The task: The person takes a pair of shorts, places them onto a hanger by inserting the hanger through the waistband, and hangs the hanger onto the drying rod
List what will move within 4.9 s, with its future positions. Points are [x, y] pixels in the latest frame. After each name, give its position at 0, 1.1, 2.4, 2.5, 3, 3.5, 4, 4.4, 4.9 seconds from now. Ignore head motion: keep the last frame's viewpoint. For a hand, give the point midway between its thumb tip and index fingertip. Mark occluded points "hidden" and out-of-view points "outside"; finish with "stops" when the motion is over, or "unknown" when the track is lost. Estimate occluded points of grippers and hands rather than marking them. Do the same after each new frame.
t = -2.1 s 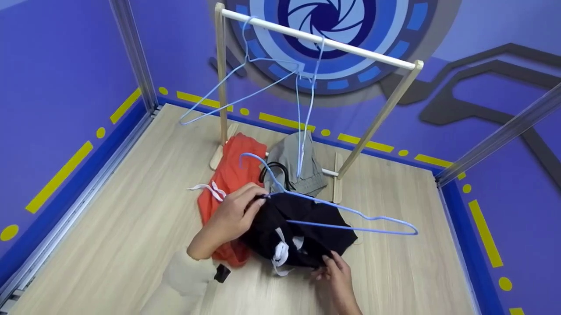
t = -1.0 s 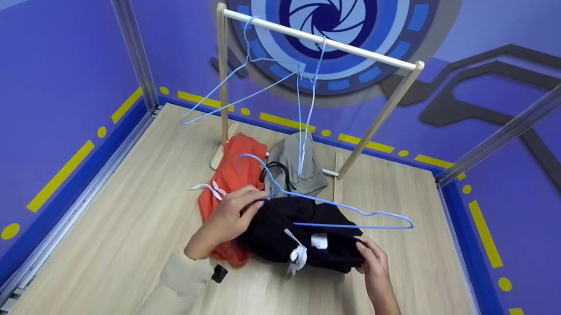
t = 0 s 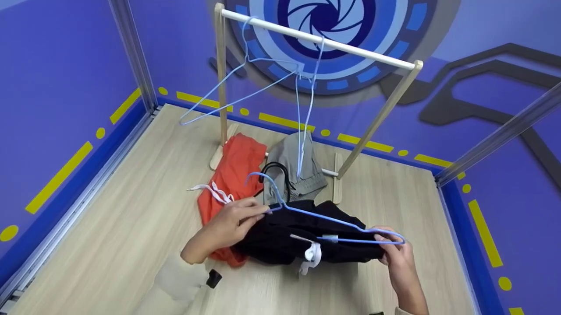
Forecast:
black shorts with white drawstring: [307, 234] [307, 238] [314, 240] [314, 241] [310, 241] [299, 245] [291, 250] [288, 251] [286, 249]
light blue wire hanger: [288, 215] [283, 218] [286, 231] [286, 231] [283, 230] [288, 233] [296, 238] [298, 237] [294, 231]
left hand: [269, 217] [262, 222] [277, 235] [278, 235] [275, 232] [280, 234] [287, 239] [289, 238] [285, 228]
right hand: [375, 236] [388, 238] [388, 231] [388, 233] [382, 234] [372, 234] [355, 234] [347, 231] [344, 239]

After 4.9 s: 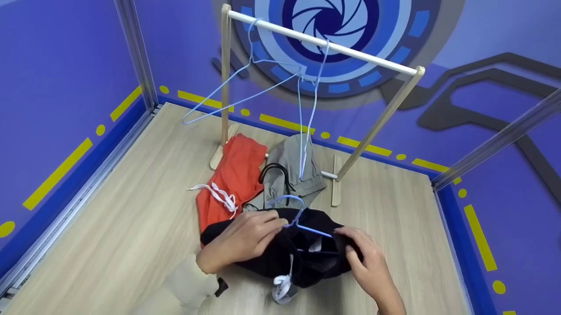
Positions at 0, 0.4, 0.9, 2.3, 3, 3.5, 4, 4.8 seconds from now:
black shorts with white drawstring: [288, 249] [286, 249] [286, 249] [304, 248] [307, 249] [307, 245] [309, 244] [312, 246]
light blue wire hanger: [295, 232] [295, 231] [294, 232] [320, 222] [317, 215] [312, 211] stops
left hand: [286, 229] [287, 228] [287, 228] [275, 218] [270, 214] [265, 213] stops
right hand: [344, 240] [344, 242] [337, 252] [365, 239] [373, 237] [383, 236] [402, 241] [401, 234]

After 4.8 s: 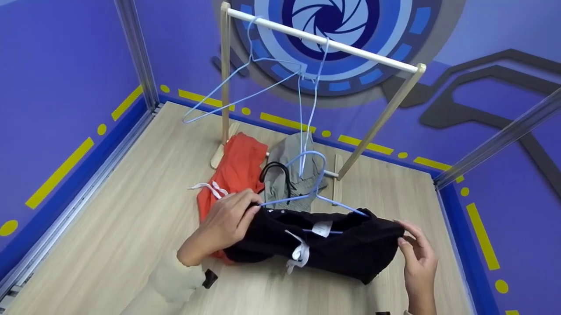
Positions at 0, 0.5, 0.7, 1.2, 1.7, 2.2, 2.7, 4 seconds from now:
light blue wire hanger: [313, 207] [315, 210] [315, 214] [320, 214] [342, 209] [347, 209] [352, 209] [342, 215]
left hand: [264, 209] [266, 211] [268, 212] [267, 210] [253, 206] [252, 211] [248, 211] [255, 207]
right hand: [402, 232] [375, 228] [372, 229] [376, 230] [394, 229] [399, 231] [404, 232] unknown

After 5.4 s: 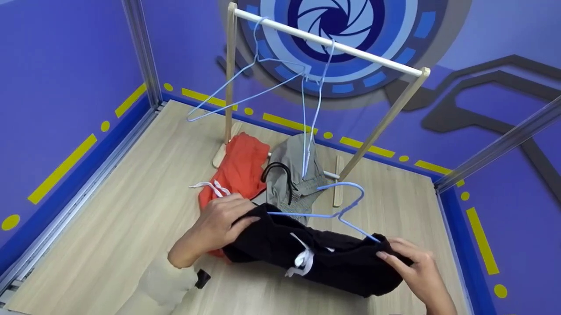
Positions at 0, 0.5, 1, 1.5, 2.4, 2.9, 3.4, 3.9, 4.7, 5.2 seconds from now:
black shorts with white drawstring: [316, 254] [317, 259] [325, 257] [333, 249] [362, 223] [364, 211] [367, 193] [363, 179] [359, 167] [356, 166]
light blue wire hanger: [332, 226] [331, 220] [343, 216] [360, 203] [402, 179] [405, 162] [408, 145] [403, 131] [395, 113] [389, 112]
left hand: [261, 218] [263, 220] [264, 209] [263, 211] [248, 232] [240, 238] [237, 241] [233, 248] [232, 250] [231, 254]
right hand: [383, 252] [385, 259] [399, 259] [413, 257] [433, 245] [430, 233] [427, 214] [420, 199] [411, 176] [405, 172]

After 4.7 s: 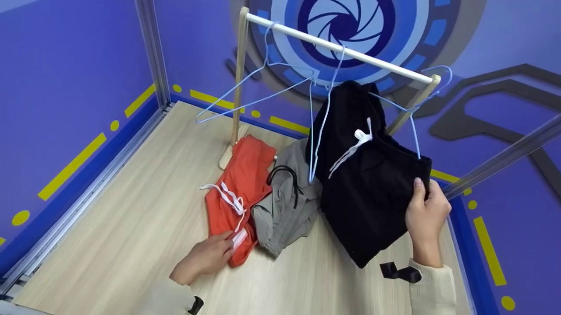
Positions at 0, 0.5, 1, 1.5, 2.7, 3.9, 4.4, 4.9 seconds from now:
light blue wire hanger: [404, 120] [398, 119] [392, 124] stops
orange shorts with white drawstring: [238, 197] [238, 197] [238, 197] [238, 197] [238, 201] [241, 202] [243, 207] [240, 213]
left hand: [237, 253] [235, 256] [230, 261] [232, 252] [239, 226] [245, 209] [251, 204] [262, 207]
right hand: [419, 183] [414, 179] [408, 181] [404, 183] [408, 196] [344, 209] [323, 213] [301, 218]

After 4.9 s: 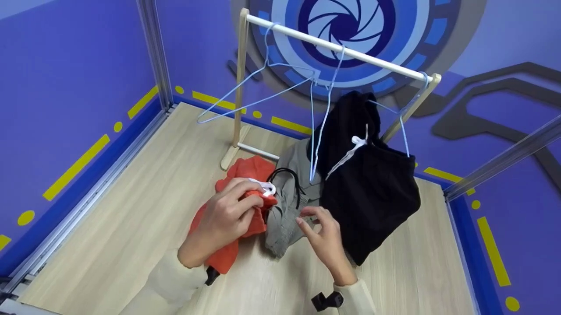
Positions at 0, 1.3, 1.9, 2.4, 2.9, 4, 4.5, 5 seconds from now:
orange shorts with white drawstring: [240, 212] [261, 239] [271, 236] [275, 237] [278, 237] [271, 231] [274, 223] [294, 206]
left hand: [263, 206] [274, 219] [269, 210] [263, 203] [259, 200] [247, 196] [249, 188] [246, 181]
right hand: [302, 217] [298, 221] [321, 215] [330, 212] [343, 212] [347, 227] [357, 222] unknown

